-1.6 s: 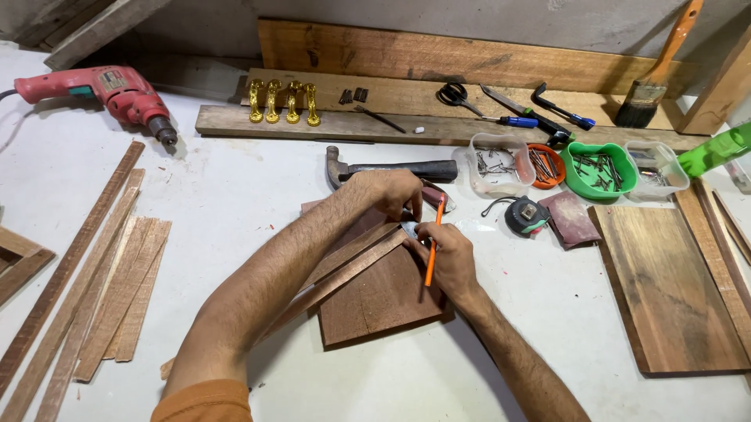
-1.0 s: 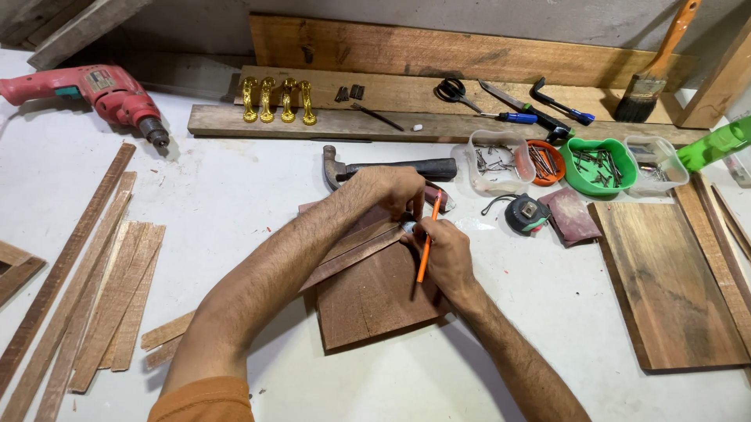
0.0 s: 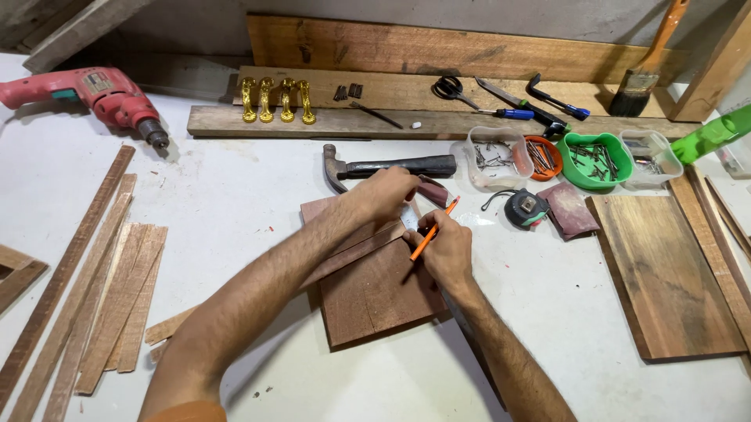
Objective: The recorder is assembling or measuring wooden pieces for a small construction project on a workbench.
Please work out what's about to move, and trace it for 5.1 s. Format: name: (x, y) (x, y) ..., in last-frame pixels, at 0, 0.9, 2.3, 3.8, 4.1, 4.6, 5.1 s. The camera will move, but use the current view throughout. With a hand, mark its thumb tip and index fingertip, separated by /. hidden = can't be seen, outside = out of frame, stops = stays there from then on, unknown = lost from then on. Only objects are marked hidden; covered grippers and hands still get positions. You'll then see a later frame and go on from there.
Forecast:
steel ruler: (452, 308) (449, 311) (450, 300) (457, 300) (454, 299) (453, 300) (460, 288)
left hand: (396, 206)/(406, 196) (389, 238)/(383, 216) (385, 233)/(385, 210) (380, 224)/(410, 216) stops

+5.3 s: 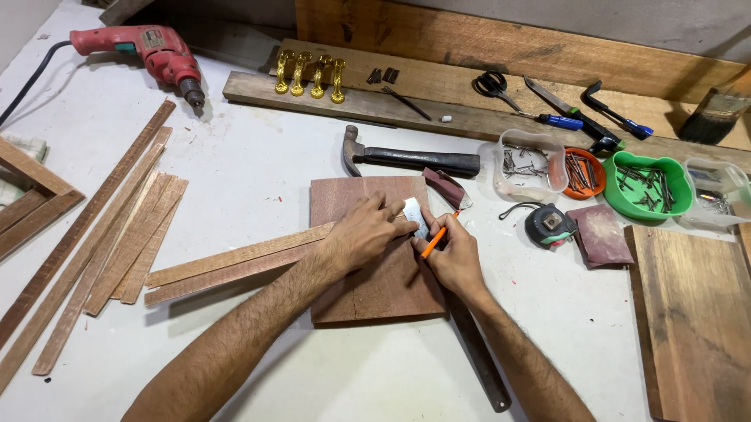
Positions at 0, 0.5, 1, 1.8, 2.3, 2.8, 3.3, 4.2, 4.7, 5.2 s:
orange pencil: (439, 237) (436, 238) (458, 204) (437, 210) (435, 210) (434, 211) (450, 219) (500, 251) (535, 173) (455, 130)
steel ruler: (455, 305) (451, 308) (451, 302) (451, 302) (451, 302) (451, 302) (451, 302) (481, 296) (472, 201) (421, 136)
left hand: (385, 228)/(416, 223) (387, 226)/(416, 222) (393, 228)/(418, 217) (397, 245)/(406, 219) (395, 246)/(406, 218) (396, 244)/(415, 219) (401, 236)/(416, 220) (394, 236)/(417, 205) (465, 234)/(462, 197) (441, 165)/(429, 166)
right hand: (415, 243)/(434, 240) (414, 240)/(433, 241) (441, 203)/(432, 202) (412, 212)/(410, 212) (412, 210)/(410, 211) (408, 212)/(408, 206) (429, 215)/(425, 208) (466, 255)/(483, 233) (507, 158)/(518, 150) (427, 138)/(439, 122)

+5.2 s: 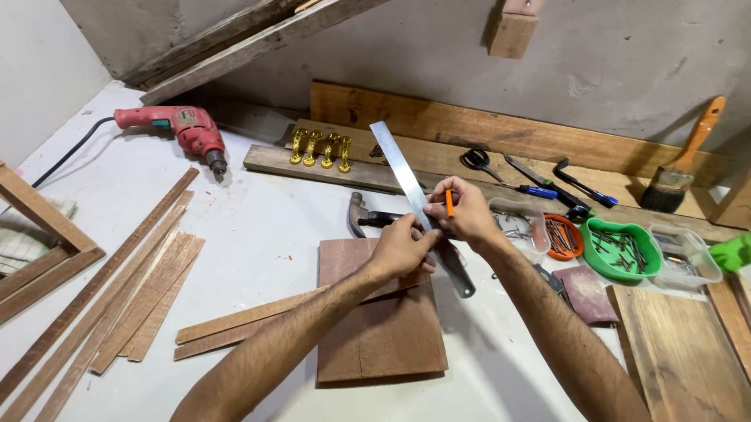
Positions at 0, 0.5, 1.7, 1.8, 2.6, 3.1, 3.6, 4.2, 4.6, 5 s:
orange pencil: (449, 204) (457, 160) (427, 166) (434, 162) stops
steel ruler: (420, 209) (438, 157) (429, 167) stops
long light wooden strip: (299, 301) (299, 301) (299, 301) (299, 301) (299, 301) (299, 301) (299, 301) (303, 299) (287, 292) (287, 293)
long reddish-brown wooden strip: (302, 315) (302, 315) (302, 315) (302, 315) (302, 315) (302, 315) (302, 315) (303, 314) (299, 322) (297, 335)
short wooden strip: (146, 301) (146, 301) (146, 301) (146, 301) (146, 301) (145, 292) (313, 309) (455, 316) (455, 326) (447, 311)
left hand: (438, 234)/(428, 235) (410, 166)/(412, 150) (404, 176)/(405, 169) (400, 180)/(398, 174) (190, 288)/(172, 271) (169, 283)/(155, 287) (314, 290)/(307, 282) (379, 280)/(374, 272) (361, 271)/(354, 265) (366, 264)/(362, 251)
right hand: (425, 210)/(435, 197) (450, 151)/(453, 143) (444, 168)/(436, 158) (440, 175)/(431, 169) (251, 284)/(244, 278) (212, 279)/(208, 266) (324, 272)/(322, 274) (419, 277)/(425, 282) (421, 305)/(428, 314) (423, 271)/(419, 266)

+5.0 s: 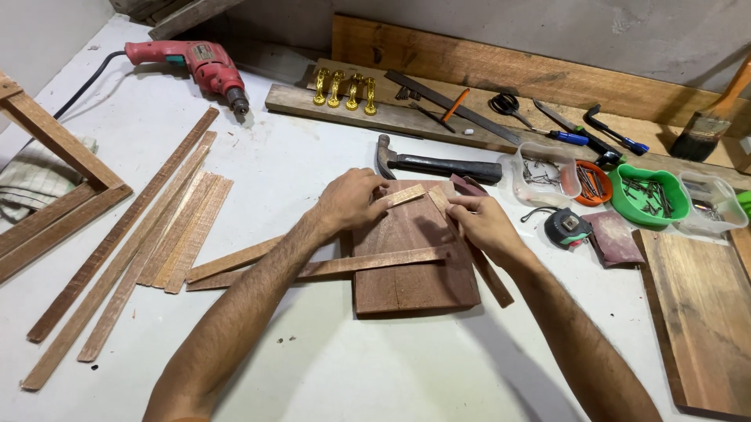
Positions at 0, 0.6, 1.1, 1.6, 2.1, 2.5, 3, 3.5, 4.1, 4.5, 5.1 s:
short wooden strip: (471, 246) (418, 242) (417, 244) (416, 247) (420, 254) stops
left hand: (388, 202)/(383, 191) (389, 198)/(391, 187) (391, 197)/(389, 195) (391, 198)/(389, 194) (480, 200)/(481, 191) (543, 178)/(542, 174) (546, 170)/(549, 167) (544, 171)/(548, 168) (546, 171)/(549, 169) (553, 174)/(550, 169) (531, 158)/(530, 143)
right hand: (448, 207)/(442, 205) (403, 206)/(406, 205) (402, 207)/(407, 206) (410, 204)/(409, 204) (493, 196)/(493, 192) (578, 184)/(574, 176) (568, 171)/(567, 167) (577, 179)/(567, 174) (572, 177)/(568, 173) (572, 176)/(570, 170) (534, 153)/(537, 142)

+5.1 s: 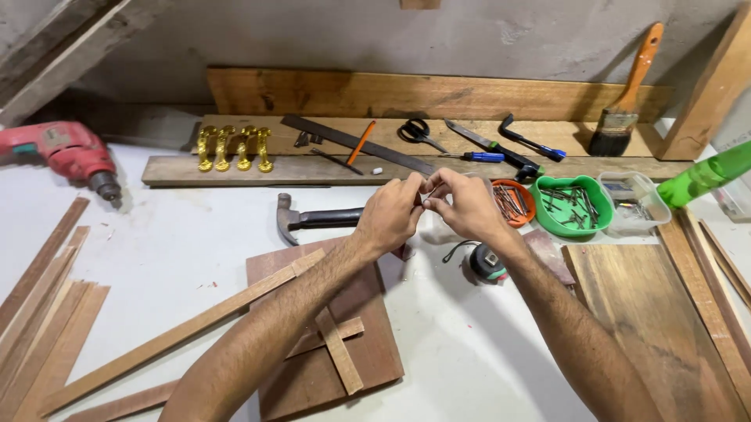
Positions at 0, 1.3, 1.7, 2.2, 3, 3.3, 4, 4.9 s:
long light wooden strip: (194, 324) (206, 317) (207, 314) (203, 307) (199, 308) (197, 312) (202, 311) (204, 311)
claw hammer with black handle: (343, 218) (337, 214) (355, 233) (370, 246) (347, 270) (347, 270) (357, 270) (366, 289)
small metal nail: (425, 197) (288, 258) (294, 261) (295, 260) (295, 258) (297, 260) stops
left hand: (423, 206)/(417, 192) (291, 263)/(289, 259) (292, 264)/(292, 260) (297, 264)/(292, 258) (296, 263)/(292, 255) (296, 264)/(293, 259) (296, 269)/(293, 263) (299, 271)/(297, 265)
right hand: (427, 199)/(428, 188) (320, 223)/(331, 217) (337, 247)/(343, 239) (342, 252)/(348, 244) (295, 285)/(323, 258) (296, 286)/(326, 259) (313, 274)/(326, 256) (325, 290)/(332, 277)

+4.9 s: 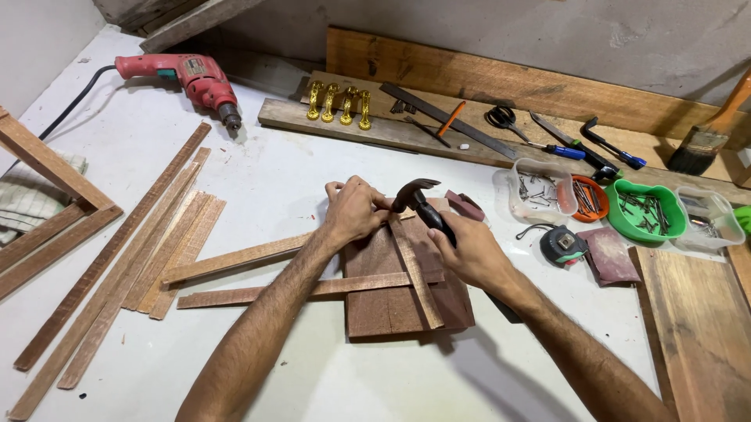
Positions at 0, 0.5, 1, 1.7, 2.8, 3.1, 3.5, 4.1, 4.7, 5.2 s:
long light wooden strip: (290, 244) (289, 243) (291, 243) (308, 228) stops
short wooden strip: (414, 271) (415, 269) (414, 267) (428, 244) stops
claw hammer with black handle: (455, 244) (455, 243) (460, 242) (474, 238) (466, 226) (459, 223) (460, 220) (458, 225) (462, 217) (460, 224)
left hand: (395, 218)/(392, 213) (393, 217)/(392, 214) (393, 217)/(390, 211) (397, 207)/(392, 196) (403, 230)/(411, 197) (404, 232)/(406, 206) (411, 238)/(407, 199) stops
right hand: (431, 232)/(434, 224) (433, 228)/(435, 217) (437, 229)/(439, 218) (455, 225)/(460, 214) (447, 213)/(451, 201) (438, 213)/(440, 204) (440, 212)/(443, 193) (437, 213)/(440, 195) (444, 203)/(447, 186) (437, 210)/(439, 200)

